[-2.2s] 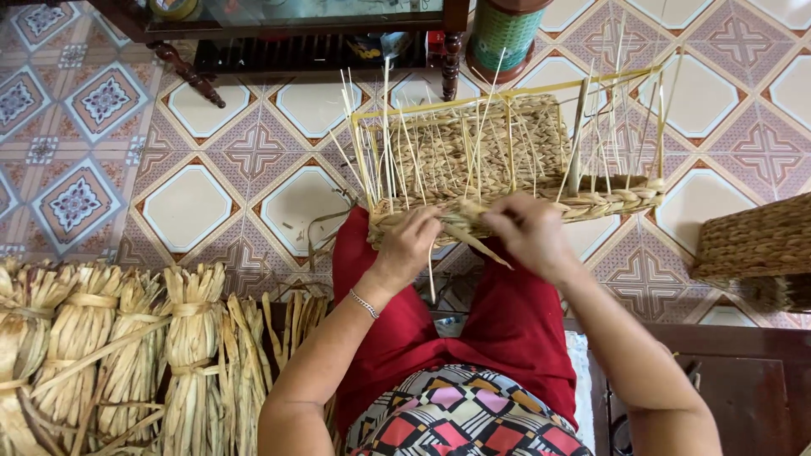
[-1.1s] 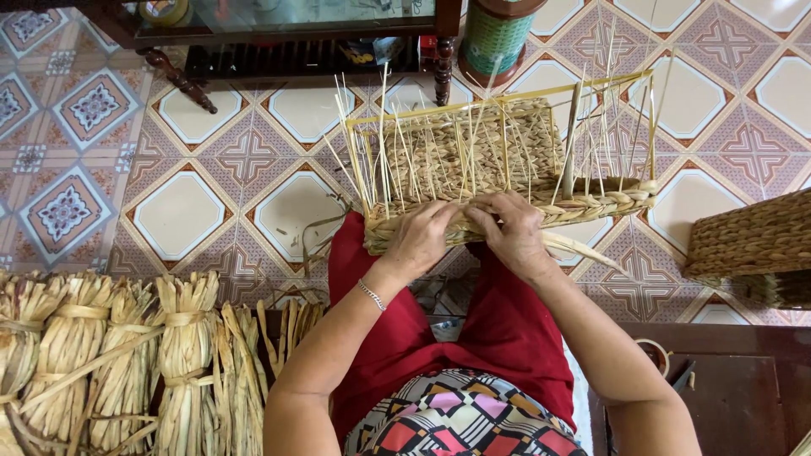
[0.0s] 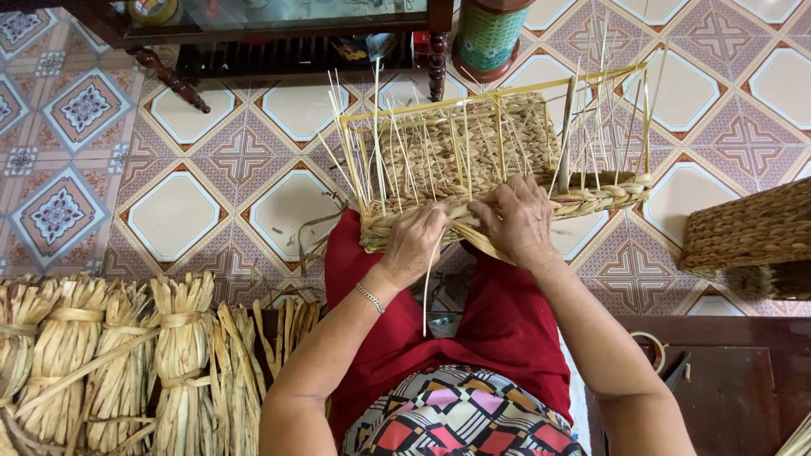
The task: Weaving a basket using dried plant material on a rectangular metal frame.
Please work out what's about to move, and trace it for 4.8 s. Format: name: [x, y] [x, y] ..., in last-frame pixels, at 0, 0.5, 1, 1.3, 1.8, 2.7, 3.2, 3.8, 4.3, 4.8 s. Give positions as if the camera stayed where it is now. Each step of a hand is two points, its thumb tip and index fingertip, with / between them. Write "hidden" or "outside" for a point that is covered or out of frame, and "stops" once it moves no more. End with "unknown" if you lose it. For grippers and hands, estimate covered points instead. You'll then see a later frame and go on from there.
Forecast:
dried plant strand: hidden hidden hidden hidden [287, 341] [320, 301] [491, 264] [506, 225] [503, 220] hidden
left hand: [447, 216]/[443, 221] [445, 203]/[430, 171] [299, 342]/[289, 354] [283, 350]/[281, 362] [286, 331]/[283, 331] [344, 296]/[346, 291] [444, 233]/[440, 227] [441, 220]/[435, 225] [439, 224]/[436, 225] [442, 198]/[447, 188]
right hand: [469, 211]/[490, 206] [480, 213]/[500, 212] [474, 212]/[493, 212] [477, 211]/[494, 211] [477, 215]/[494, 215] [482, 215]/[497, 210] [568, 203]/[560, 198] [476, 218]/[486, 217] [447, 218]/[468, 217] [479, 257]/[493, 233]

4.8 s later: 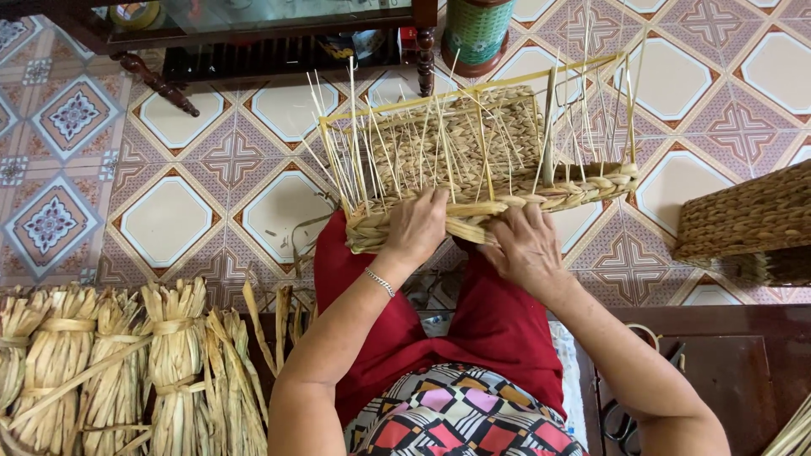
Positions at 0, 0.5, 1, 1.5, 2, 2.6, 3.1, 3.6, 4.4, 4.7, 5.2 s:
left hand: [439, 192]/[444, 182] [451, 221]/[463, 197] [453, 227]/[457, 202] [465, 215]/[458, 211] [457, 198]/[448, 183] [467, 210]/[480, 202] [467, 210]/[472, 209] [485, 203]/[481, 200] [476, 194]/[473, 169] [478, 201]/[489, 197] [489, 208]/[482, 210]
right hand: [478, 250]/[491, 225] [507, 221]/[510, 208] [498, 196]/[507, 193] [497, 217]/[496, 212] [502, 214]/[510, 222] [520, 234]/[527, 226] [511, 191]/[512, 183] [520, 200]/[522, 208] [514, 221]/[525, 212] [523, 242]/[532, 228] [511, 194]/[518, 193]

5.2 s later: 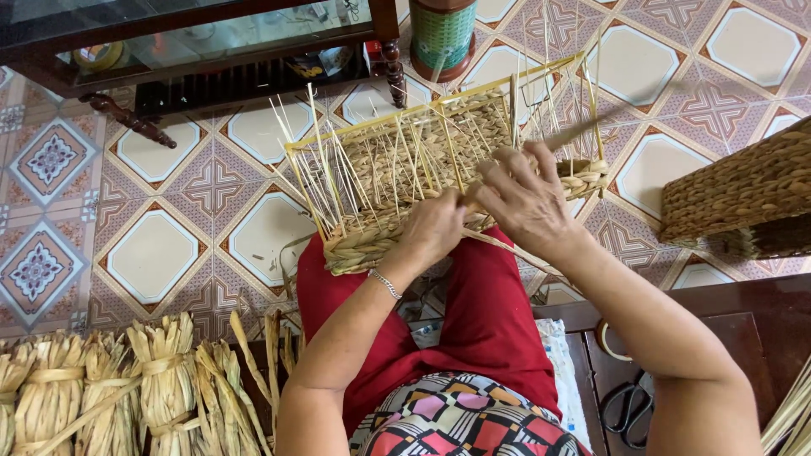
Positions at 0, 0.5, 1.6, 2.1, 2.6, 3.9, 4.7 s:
partly woven basket on metal frame: [446, 161] [447, 163] [443, 165] [443, 165] [441, 165] [411, 176] [416, 173]
left hand: [463, 209]/[457, 212] [451, 192]/[449, 189] [466, 189]/[456, 200] [462, 189]/[445, 165] [459, 187]/[442, 167] [287, 208]/[254, 194] [425, 196]/[416, 200]
right hand: [479, 195]/[485, 193] [480, 203]/[489, 205] [501, 178]/[494, 157] [505, 176]/[498, 181] [553, 255]/[537, 205] [553, 229]/[550, 225] [461, 244]/[469, 245]

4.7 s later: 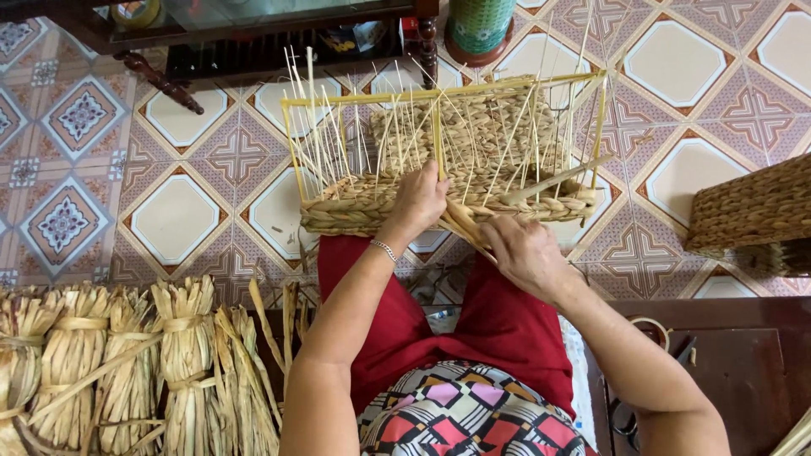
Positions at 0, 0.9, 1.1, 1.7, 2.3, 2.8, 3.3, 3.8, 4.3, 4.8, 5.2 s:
left hand: [449, 183]/[440, 186] [456, 201]/[454, 209] [440, 208]/[468, 197] [483, 227]/[456, 213] [450, 213]/[450, 212] [460, 194]/[456, 159] [479, 198]/[481, 201] [489, 235]/[472, 218] [473, 215]/[470, 217] [483, 188]/[474, 185] [482, 183]/[487, 165]
right hand: [485, 232]/[492, 234] [491, 235]/[489, 213] [500, 205]/[496, 193] [499, 196]/[513, 204] [480, 199]/[497, 191] [492, 227]/[499, 214] [510, 239]/[514, 213] [523, 184]/[530, 186] [491, 210]/[513, 205] [500, 219]/[514, 220] [493, 250]/[516, 225]

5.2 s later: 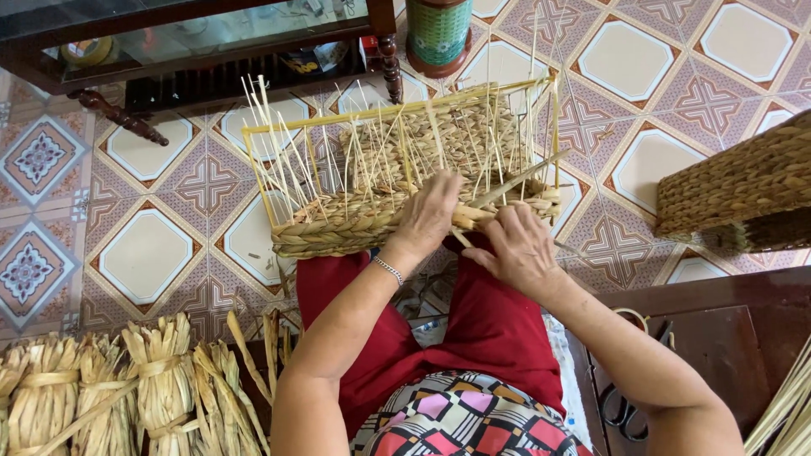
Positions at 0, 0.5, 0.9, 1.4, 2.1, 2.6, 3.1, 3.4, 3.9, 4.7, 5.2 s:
left hand: [451, 189]/[453, 172] [467, 197]/[468, 202] [472, 228]/[466, 223] [476, 219]/[469, 202] [470, 216]/[470, 184] [479, 215]/[486, 199] [460, 228]/[467, 212] [460, 201]/[455, 208] [460, 193]/[468, 188] [463, 200]/[462, 199] [474, 202]/[472, 195]
right hand: [466, 255]/[486, 228] [494, 244]/[495, 229] [491, 199]/[493, 181] [487, 199]/[498, 197] [484, 209]/[497, 202] [504, 206]/[504, 218] [485, 213]/[503, 201] [488, 215]/[512, 214] [509, 237]/[514, 225] [483, 207]/[479, 180] [484, 223]/[486, 216]

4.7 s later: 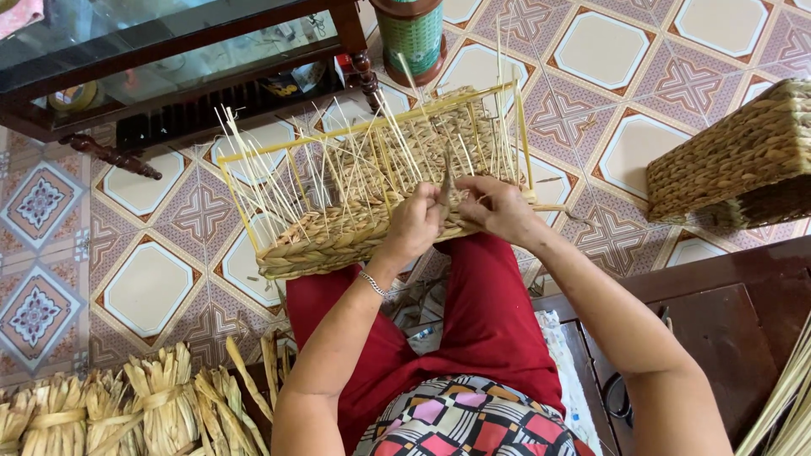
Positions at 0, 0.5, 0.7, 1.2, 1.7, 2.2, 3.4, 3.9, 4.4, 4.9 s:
left hand: [445, 204]/[444, 203] [455, 205]/[452, 199] [475, 227]/[471, 209] [445, 211]/[449, 200] [442, 205]/[444, 206] [452, 221]/[449, 194] [461, 195]/[447, 163] [456, 203]/[470, 196] [491, 241]/[473, 221] [471, 224]/[473, 217]
right hand: [464, 209]/[458, 183] [464, 226]/[465, 218] [483, 224]/[473, 212] [458, 222]/[469, 210] [458, 214]/[462, 214] [462, 219]/[461, 208] [487, 222]/[507, 214] [484, 257]/[486, 216] [495, 195]/[498, 192] [490, 201]/[509, 197]

